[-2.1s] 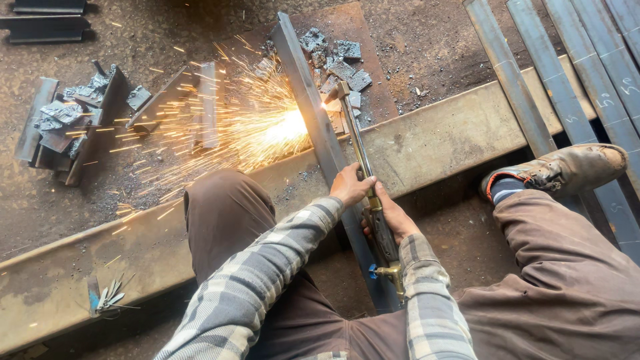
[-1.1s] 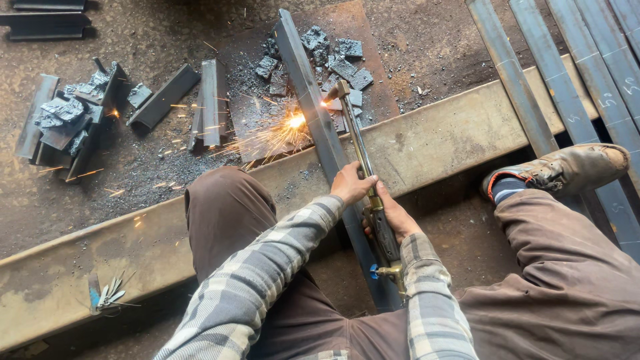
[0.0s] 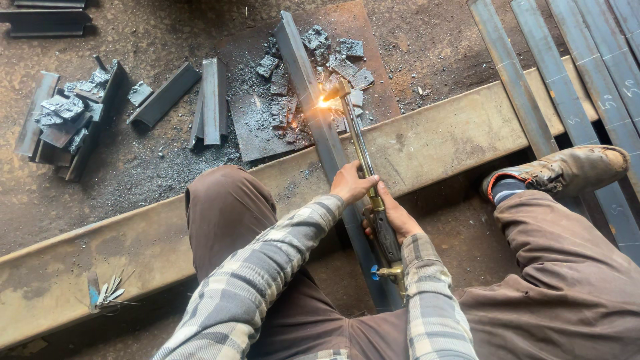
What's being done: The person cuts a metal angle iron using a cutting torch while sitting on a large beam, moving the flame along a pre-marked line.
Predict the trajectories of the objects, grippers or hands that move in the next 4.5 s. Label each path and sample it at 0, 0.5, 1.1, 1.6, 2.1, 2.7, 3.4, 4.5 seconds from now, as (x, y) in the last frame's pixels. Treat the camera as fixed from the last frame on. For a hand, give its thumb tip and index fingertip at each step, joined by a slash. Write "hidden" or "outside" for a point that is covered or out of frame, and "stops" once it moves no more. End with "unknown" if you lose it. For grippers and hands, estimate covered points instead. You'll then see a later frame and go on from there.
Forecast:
brass cutting torch: (370, 182) (371, 182) (393, 160) (388, 158) (385, 157) (382, 159) (383, 157) (398, 152)
left hand: (377, 177)/(365, 172) (374, 168)/(365, 173) (357, 178)/(343, 150) (355, 177)/(342, 148) (354, 175)/(344, 148) (357, 171)/(341, 143) (354, 183)/(358, 158) (354, 229)/(360, 227)
right hand: (382, 182)/(367, 210) (383, 182)/(365, 208) (401, 170)/(388, 195) (398, 166)/(384, 192) (394, 165)/(380, 192) (392, 164)/(378, 192) (394, 164)/(381, 191) (407, 166)/(391, 190)

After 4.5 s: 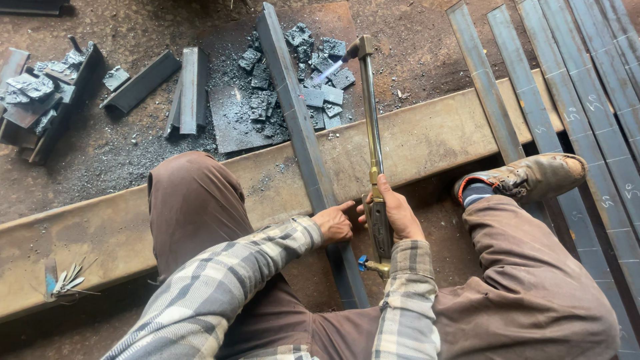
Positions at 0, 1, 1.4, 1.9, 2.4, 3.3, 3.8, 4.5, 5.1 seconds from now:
brass cutting torch: (376, 162) (349, 181) stops
left hand: (332, 237)/(338, 235) (336, 155)/(346, 167) (331, 151)/(342, 163) (342, 156)/(349, 163) (344, 157)/(342, 165) stops
right hand: (384, 176)/(369, 200) (363, 181)/(344, 207) (358, 181)/(335, 209) (361, 182)/(345, 208) stops

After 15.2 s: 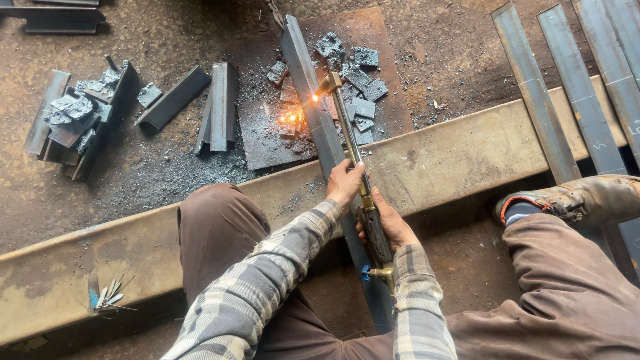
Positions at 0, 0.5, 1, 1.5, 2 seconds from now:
brass cutting torch: (363, 181) (363, 181) (359, 181) (334, 202) (364, 186)
left hand: (361, 164)/(362, 169) (360, 163)/(361, 171) (361, 160)/(363, 170) (333, 184)/(332, 186) (356, 167)/(365, 171)
right hand: (377, 187)/(359, 213) (377, 188)/(359, 215) (377, 191)/(361, 218) (351, 226)/(344, 243) (366, 208)/(384, 207)

